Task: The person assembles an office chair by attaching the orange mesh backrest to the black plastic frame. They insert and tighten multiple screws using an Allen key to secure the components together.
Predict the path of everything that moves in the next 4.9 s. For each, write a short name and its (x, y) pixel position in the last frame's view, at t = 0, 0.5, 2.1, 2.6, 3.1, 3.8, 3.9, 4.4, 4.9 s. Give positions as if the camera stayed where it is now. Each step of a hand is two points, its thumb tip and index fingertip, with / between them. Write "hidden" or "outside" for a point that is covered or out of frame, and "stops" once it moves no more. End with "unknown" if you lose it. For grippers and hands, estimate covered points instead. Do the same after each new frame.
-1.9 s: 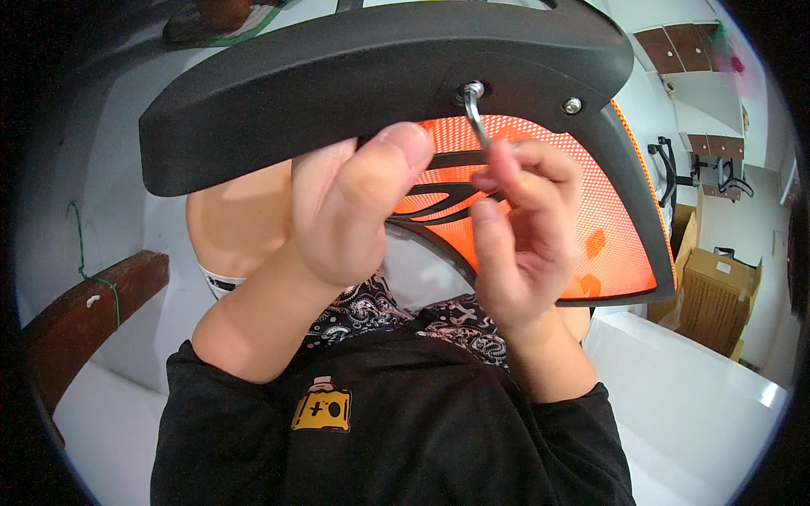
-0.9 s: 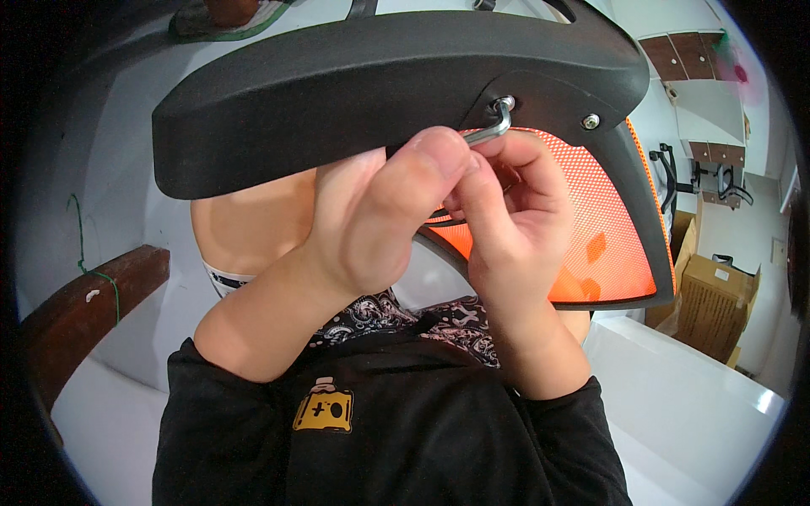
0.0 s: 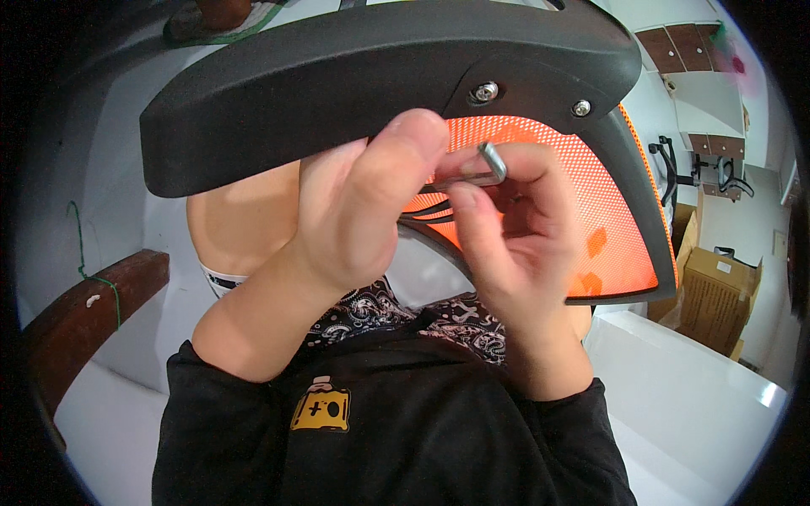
silver Allen key: (481, 178) (509, 131) (520, 102) (517, 98) (488, 128) (474, 120) (467, 109) (519, 156) (512, 123)
left hand: (458, 157)/(468, 125) (490, 157)/(487, 106) (483, 128)/(476, 84) (484, 127)/(473, 78) (437, 139)/(447, 109) (443, 144)/(454, 114) (440, 144)/(452, 114) (464, 154)/(472, 120) (489, 139)/(489, 108)
right hand: (439, 186)/(465, 163) (525, 148)/(531, 113) (545, 118)/(550, 85) (546, 107)/(551, 83) (487, 186)/(491, 161) (430, 163)/(447, 143) (420, 149)/(439, 138) (516, 177)/(527, 158) (543, 136)/(540, 107)

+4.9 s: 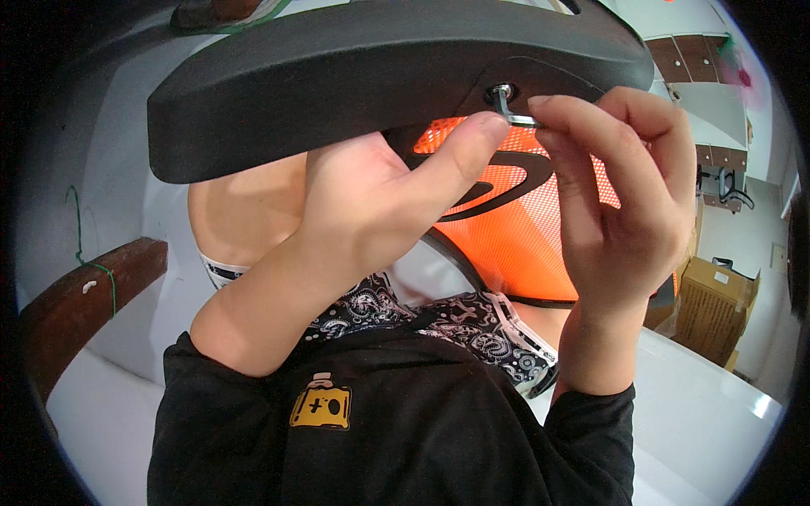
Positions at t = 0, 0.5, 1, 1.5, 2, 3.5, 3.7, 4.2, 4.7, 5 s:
silver Allen key: (520, 120) (526, 102) (514, 113) (470, 117) (479, 123) (527, 114) (533, 104) (516, 112) (467, 112) (476, 121)
left hand: (498, 134)/(498, 105) (487, 125)/(498, 85) (478, 135)/(492, 87) (416, 128)/(458, 134) (425, 119)/(470, 123) (481, 151)/(485, 102) (489, 151)/(486, 102) (467, 106)/(469, 83) (459, 128)/(471, 105) (446, 138)/(462, 117)
right hand: (550, 135)/(549, 106) (561, 112)/(557, 86) (526, 135)/(548, 135) (408, 237)/(405, 171) (435, 155)/(443, 131) (553, 123)/(552, 90) (555, 118)/(561, 82) (532, 142)/(547, 131) (413, 211)/(421, 163) (436, 153)/(458, 137)

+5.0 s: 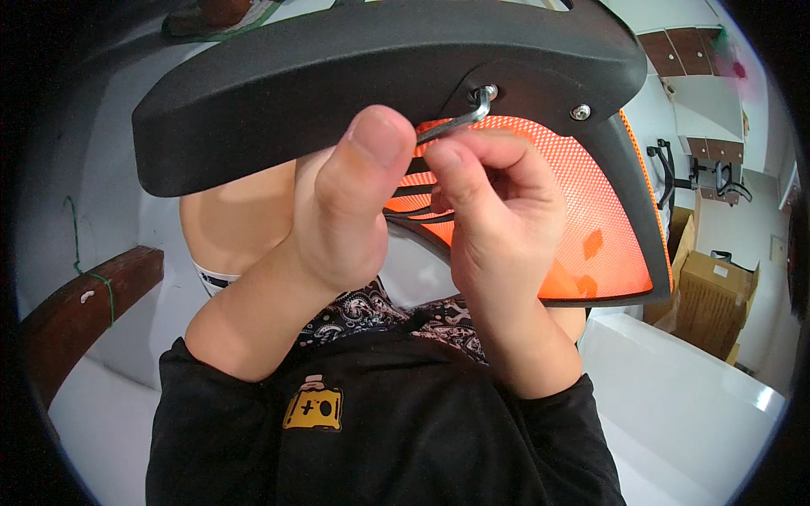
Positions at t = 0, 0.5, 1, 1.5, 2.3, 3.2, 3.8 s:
silver Allen key: (457, 123) (470, 149) (501, 121) (516, 107) (497, 122) (454, 117) (515, 132)
silver hex screw: (489, 92) (470, 90) (470, 90) (477, 92) (483, 85) (483, 91) (483, 94)
left hand: (425, 142)/(442, 119) (433, 133)/(459, 115) (488, 142)/(481, 104) (476, 137)/(477, 92) (466, 111)/(464, 93) (431, 109)/(440, 84) (474, 142)/(482, 98)
right hand: (417, 157)/(439, 139) (455, 177)/(476, 157) (519, 135)/(519, 108) (532, 118)/(537, 83) (488, 166)/(511, 136) (406, 152)/(424, 142) (533, 145)/(539, 123)

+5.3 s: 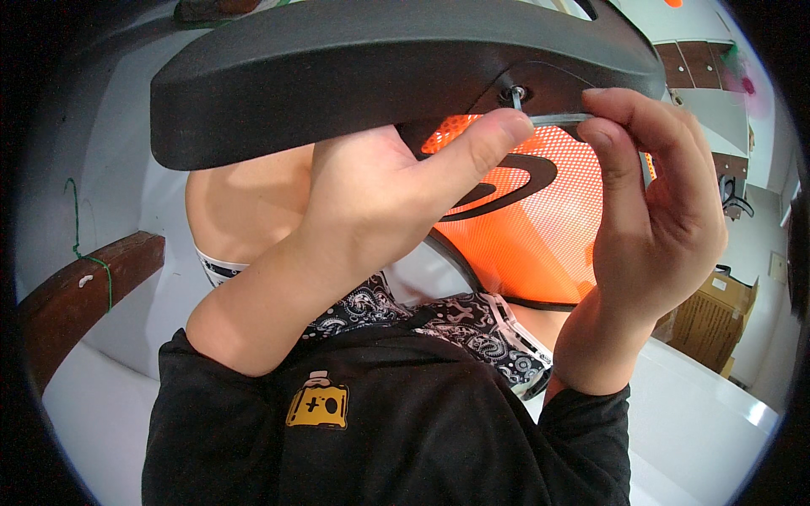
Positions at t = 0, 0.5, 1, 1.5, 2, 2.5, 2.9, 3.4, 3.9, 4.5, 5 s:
silver Allen key: (552, 119) (548, 103) (509, 124) (460, 110) (462, 105) (480, 117) (453, 162) (519, 126) (519, 117) (523, 105) (540, 105)
silver hex screw: (516, 94) (513, 90) (511, 88) (496, 80) (506, 82) (504, 93) (495, 79) (495, 79) (492, 92) stops
left hand: (516, 135)/(509, 94) (524, 109)/(502, 81) (446, 88)/(482, 82) (301, 63)/(450, 74) (313, 125)/(450, 97) (353, 105)/(448, 88) (396, 96)/(442, 82) (496, 141)/(491, 101) (491, 143)/(495, 83) (473, 132)/(457, 105) (492, 139)/(483, 109)
right hand: (588, 125)/(592, 93) (580, 105)/(585, 74) (478, 202)/(509, 147) (391, 247)/(390, 170) (414, 255)/(392, 137) (419, 126)/(442, 150) (396, 179)/(430, 168) (543, 141)/(544, 112) (548, 125)/(549, 97) (542, 111)/(545, 81) (543, 117)/(576, 91)

